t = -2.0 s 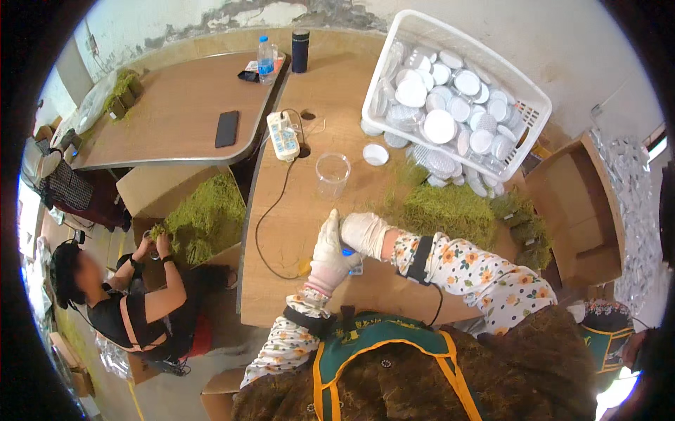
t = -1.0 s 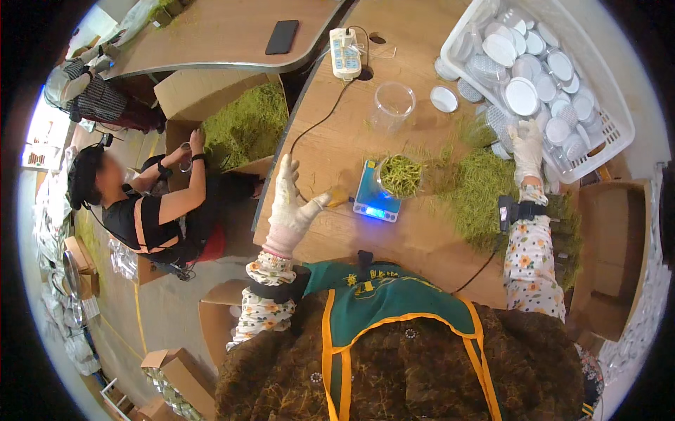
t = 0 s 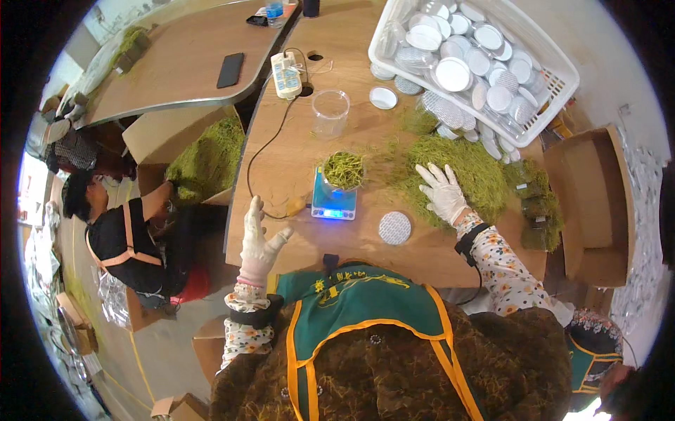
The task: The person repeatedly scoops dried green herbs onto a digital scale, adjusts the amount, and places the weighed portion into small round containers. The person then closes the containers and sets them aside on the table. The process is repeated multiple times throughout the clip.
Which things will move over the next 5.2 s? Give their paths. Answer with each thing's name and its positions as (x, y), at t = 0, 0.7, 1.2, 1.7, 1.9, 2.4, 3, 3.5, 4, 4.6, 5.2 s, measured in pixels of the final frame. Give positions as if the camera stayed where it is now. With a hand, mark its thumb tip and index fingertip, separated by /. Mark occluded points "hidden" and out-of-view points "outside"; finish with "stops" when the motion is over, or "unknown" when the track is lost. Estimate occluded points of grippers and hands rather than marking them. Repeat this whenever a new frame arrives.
clear jar of green herbs: (342, 174) (342, 174) (342, 172) (336, 174) (337, 172) (351, 171) (346, 167) (338, 173) (345, 177) (333, 193) (349, 166)
round silver lid: (394, 227) (394, 227) (394, 227) (394, 227) (394, 227) (392, 228) (366, 155) (338, 165) (342, 168) (355, 212) (399, 162)
left hand: (291, 230)/(256, 199) (327, 216)/(303, 180) (344, 192)/(316, 158) (349, 190)/(323, 159) (347, 182)/(336, 159) (349, 173)/(339, 143) (359, 190)/(319, 150) (360, 187)/(320, 146) (360, 186)/(331, 150) (295, 159)/(337, 160) (345, 194)/(294, 142)
right hand: (431, 205)/(424, 188) (436, 157)/(436, 143) (354, 160)/(348, 142) (339, 163)/(337, 163) (345, 165)/(343, 161) (395, 240)/(385, 205) (363, 133)/(353, 125) (341, 176)/(324, 147) (344, 183)/(325, 148) (376, 266)/(325, 190) (404, 126)/(369, 109)

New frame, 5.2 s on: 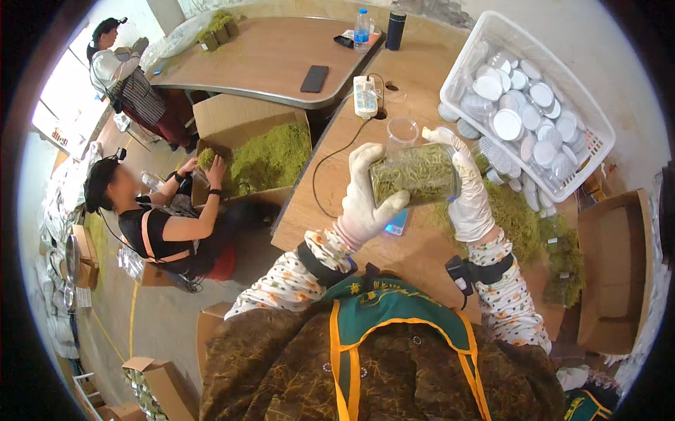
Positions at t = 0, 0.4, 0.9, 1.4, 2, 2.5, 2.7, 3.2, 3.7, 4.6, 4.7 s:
clear jar of green herbs: (413, 175) (403, 216) (277, 275) hidden hidden hidden hidden hidden hidden hidden hidden
round silver lid: (455, 172) (435, 210) (284, 264) hidden hidden hidden hidden hidden hidden hidden hidden
clear jar of green herbs: hidden hidden hidden hidden (550, 294) (532, 283) (523, 283) (547, 279) (393, 198) stops
left hand: (406, 194)/(377, 146) (376, 177)/(406, 185) (278, 281)/(252, 271) (251, 279)/(240, 272) (287, 197)/(281, 181) (281, 208)/(274, 192) (287, 207)/(281, 190) (278, 209)/(272, 192) (302, 231)/(298, 215) (311, 240)/(305, 224) (312, 241)/(307, 223)
right hand: (460, 153)/(435, 136) (431, 218)/(411, 185) (372, 219)/(357, 199) (417, 228)/(413, 202) (554, 302)/(574, 295) (527, 290)/(547, 278) (514, 291)/(533, 280) (539, 284)/(553, 272) (395, 216)/(397, 200) (461, 226)/(459, 220) (461, 224)/(460, 223)

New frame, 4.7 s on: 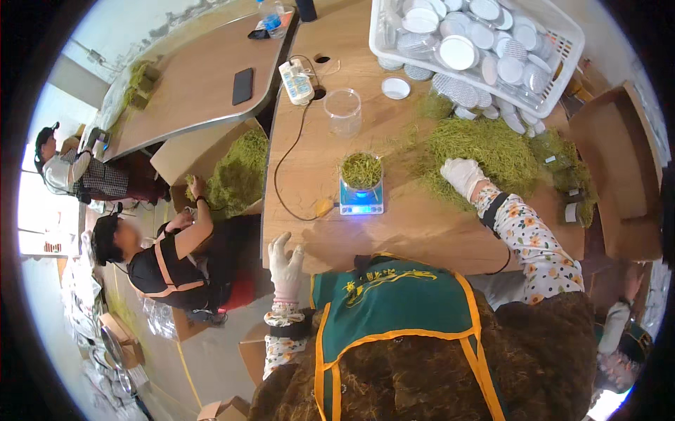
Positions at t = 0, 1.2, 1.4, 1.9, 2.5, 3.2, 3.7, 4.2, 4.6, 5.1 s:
clear jar of green herbs: (362, 174) (361, 175) (357, 176) (363, 172) (364, 170) (372, 172) (377, 168) (371, 173) (367, 169) (390, 173)
round silver lid: hidden hidden hidden hidden (455, 87) (399, 153) (383, 150) (367, 165) (373, 161) (424, 161)
left hand: (300, 250)/(288, 234) (379, 188)/(339, 155) (376, 190)/(339, 156) (377, 194)/(342, 148) (332, 187)/(287, 155) (378, 204)/(340, 162) (388, 184)/(360, 149) (391, 177)/(350, 149) (382, 178)/(340, 151) (353, 148)/(387, 146)
right hand: (450, 171)/(448, 170) (366, 169)/(365, 165) (365, 174)/(365, 170) (373, 163)/(371, 150) (453, 97)/(461, 74) (400, 132)/(385, 129) (367, 141)/(359, 131) (367, 176)/(349, 148) (373, 171)/(355, 135) (428, 219)/(387, 137)

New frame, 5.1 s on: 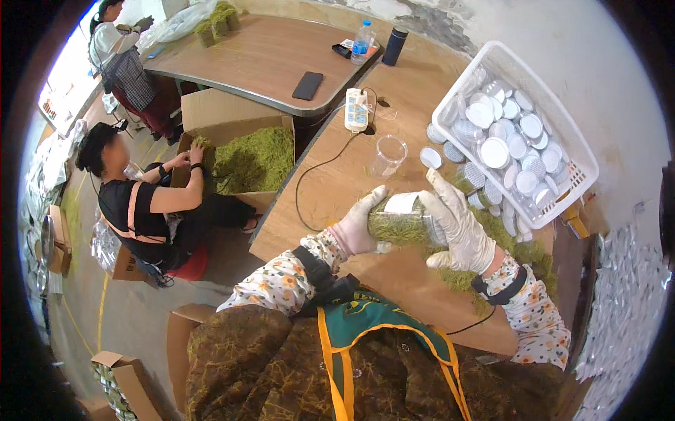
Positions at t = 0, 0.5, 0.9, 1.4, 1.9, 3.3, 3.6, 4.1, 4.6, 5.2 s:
clear jar of green herbs: (401, 219) (414, 223) (385, 205) (297, 264) hidden hidden hidden hidden hidden hidden
round silver lid: (435, 219) (425, 212) (417, 206) hidden hidden hidden hidden hidden hidden hidden
clear jar of green herbs: (533, 308) (533, 308) (533, 308) (533, 308) (533, 308) (522, 309) (480, 253) (364, 212) stops
left hand: (380, 186)/(406, 197) (409, 248)/(432, 210) (383, 225)/(363, 180) (299, 290)/(272, 260) (225, 306)/(216, 294) (277, 247)/(270, 228) (293, 253)/(291, 232) (297, 264)/(295, 244) (307, 265)/(304, 245) (312, 263)/(307, 240)
right hand: (425, 261)/(422, 188) (454, 193)/(411, 187) (427, 196)/(405, 177) (298, 235)/(290, 241) (369, 216)/(361, 205) (521, 306)/(532, 301) (482, 267)/(493, 253) (359, 229)/(357, 213) (431, 254)/(414, 230) (434, 234)/(435, 225)

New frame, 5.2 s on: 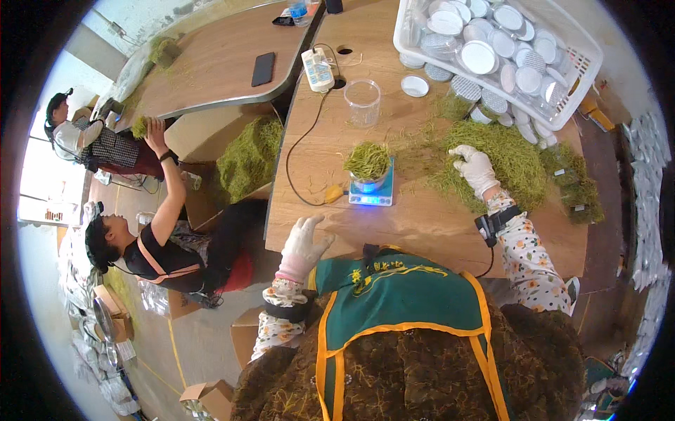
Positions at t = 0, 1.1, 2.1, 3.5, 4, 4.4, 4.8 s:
clear jar of green herbs: (368, 167) (366, 170) (377, 167) (381, 171) (392, 177) (396, 160) (324, 202)
round silver lid: (415, 86) (415, 86) (416, 89) (378, 159) (422, 154) (432, 148) hidden
left hand: (332, 237)/(319, 215) (385, 183)/(352, 144) (332, 189)/(303, 166) (398, 175)/(367, 148) (362, 151)/(398, 152) (398, 172)/(365, 131) (318, 222)/(287, 183)
right hand: (452, 162)/(450, 152) (368, 171)/(370, 168) (416, 98)/(408, 76) (384, 179)/(365, 151) (423, 188)/(396, 131) (445, 132)/(410, 119) (373, 150)/(342, 143)

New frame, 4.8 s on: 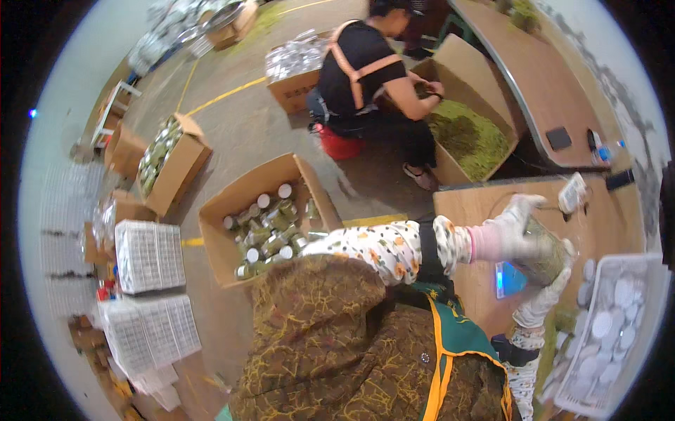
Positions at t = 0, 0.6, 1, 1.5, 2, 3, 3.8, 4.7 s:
clear jar of green herbs: (540, 253) (416, 220) hidden hidden hidden hidden hidden hidden
clear jar of green herbs: hidden hidden outside outside outside (487, 420) (480, 419) (524, 254)
clear jar of green herbs: hidden hidden outside outside outside (512, 411) (512, 411) hidden
left hand: (540, 258)/(550, 222) (410, 230)/(409, 193) (349, 185)/(352, 166) (455, 183)/(461, 161) (454, 192)/(459, 169) (449, 189)/(453, 167) (450, 192)/(463, 177) (460, 221)/(475, 204)
right hand: (566, 273)/(559, 245) (467, 234)/(468, 211) (517, 277)/(521, 264) outside outside outside outside (512, 269)/(530, 257)

